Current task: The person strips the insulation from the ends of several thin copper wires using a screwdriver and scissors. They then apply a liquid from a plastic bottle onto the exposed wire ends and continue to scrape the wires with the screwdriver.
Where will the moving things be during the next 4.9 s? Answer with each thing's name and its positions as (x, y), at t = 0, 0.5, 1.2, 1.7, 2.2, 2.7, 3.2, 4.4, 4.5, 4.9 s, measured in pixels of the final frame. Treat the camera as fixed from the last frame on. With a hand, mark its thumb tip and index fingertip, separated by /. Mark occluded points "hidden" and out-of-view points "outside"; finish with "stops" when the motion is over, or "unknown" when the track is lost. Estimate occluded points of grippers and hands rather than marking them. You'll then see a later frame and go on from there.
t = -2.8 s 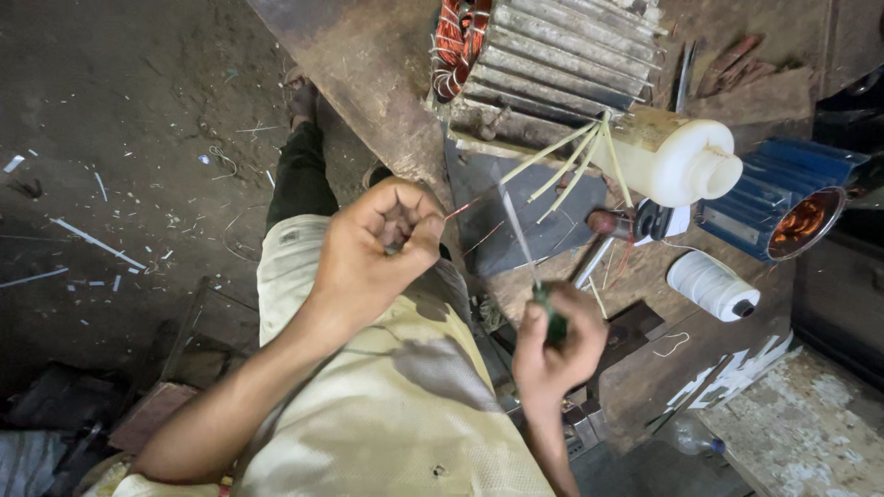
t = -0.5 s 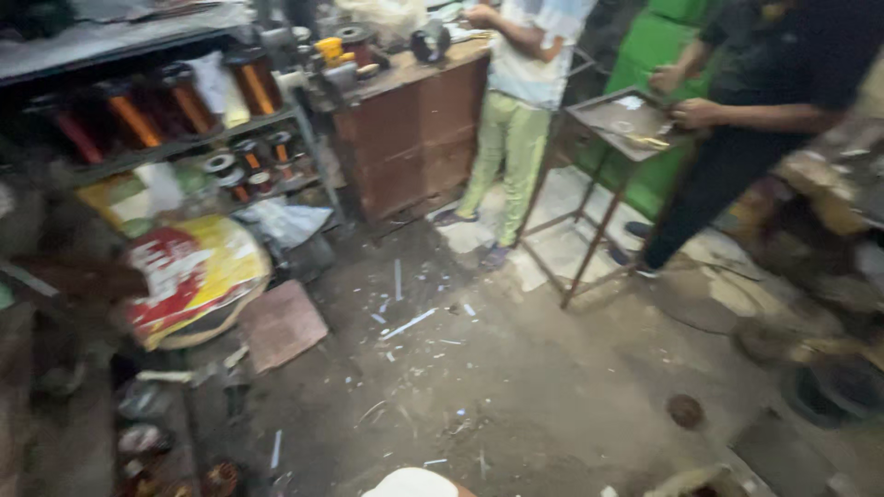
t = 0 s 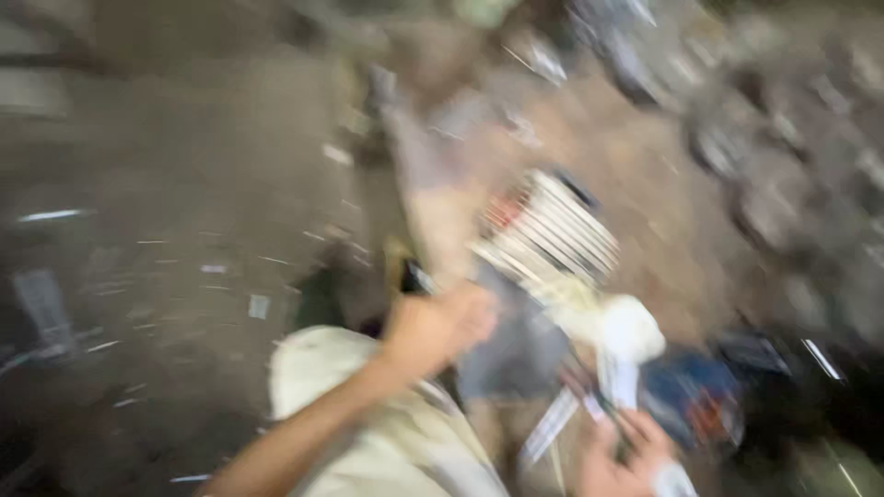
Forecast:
green-handled screwdriver: (615, 421) (511, 306) (497, 311) (512, 341) (523, 336) (561, 364) (700, 334) (612, 318) (610, 317) (661, 325)
white plastic bottle: (610, 326) (610, 326) (610, 326) (610, 326) (610, 326) (610, 326) (610, 326) (586, 301) (586, 300) (603, 287)
left hand: (485, 322)/(482, 303) (475, 259)/(475, 241) (476, 254)/(467, 251) (479, 251)/(471, 245) (483, 260)/(475, 241) (480, 247)/(478, 228) (477, 237)/(486, 222) (476, 245)/(485, 229) (478, 245)/(486, 229) (485, 242)/(493, 225)
right hand: (578, 389)/(603, 380) (508, 332)/(527, 328) (491, 331)/(512, 327) (512, 357)/(531, 353) (526, 349)/(544, 347) (568, 381)/(586, 380) (703, 346)/(714, 340) (604, 324)/(629, 312) (605, 324)/(628, 312) (676, 341)/(680, 328)

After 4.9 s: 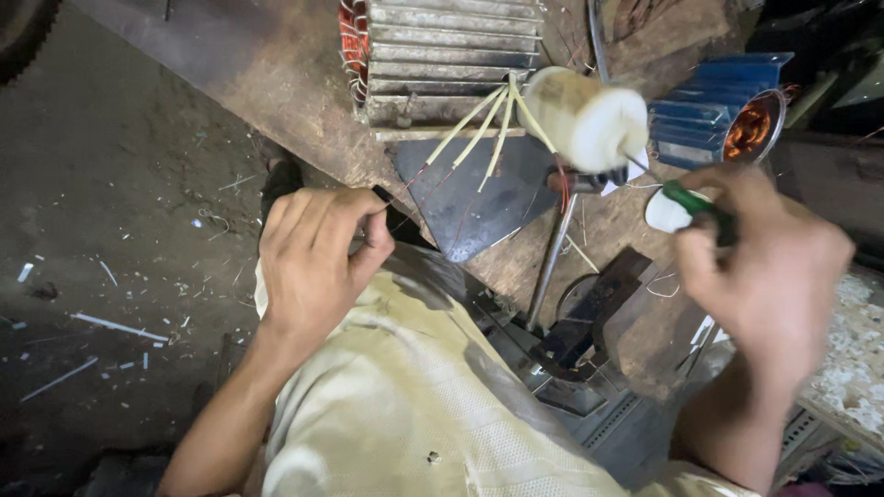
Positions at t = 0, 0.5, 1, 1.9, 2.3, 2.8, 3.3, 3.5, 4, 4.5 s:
green-handled screwdriver: (673, 189) (735, 207) (715, 240) (483, 256) (495, 263) (480, 261) (502, 261) (492, 265) (559, 275) (540, 248)
left hand: (381, 219)/(372, 206) (385, 215)/(375, 203) (374, 217)/(364, 208) (378, 212)/(366, 219) (378, 217)/(360, 212) (378, 211)/(366, 215) (375, 254)/(353, 226) (361, 270)/(348, 255) (385, 293)/(360, 256) (436, 293)/(438, 277)
right hand: (700, 211)/(703, 183) (789, 260)/(782, 223) (756, 286)/(749, 261) (507, 285)/(516, 270) (519, 288)/(530, 270) (505, 282)/(510, 268) (526, 285)/(533, 274) (519, 283)/(526, 271) (580, 299)/(586, 285) (569, 270)/(572, 257)

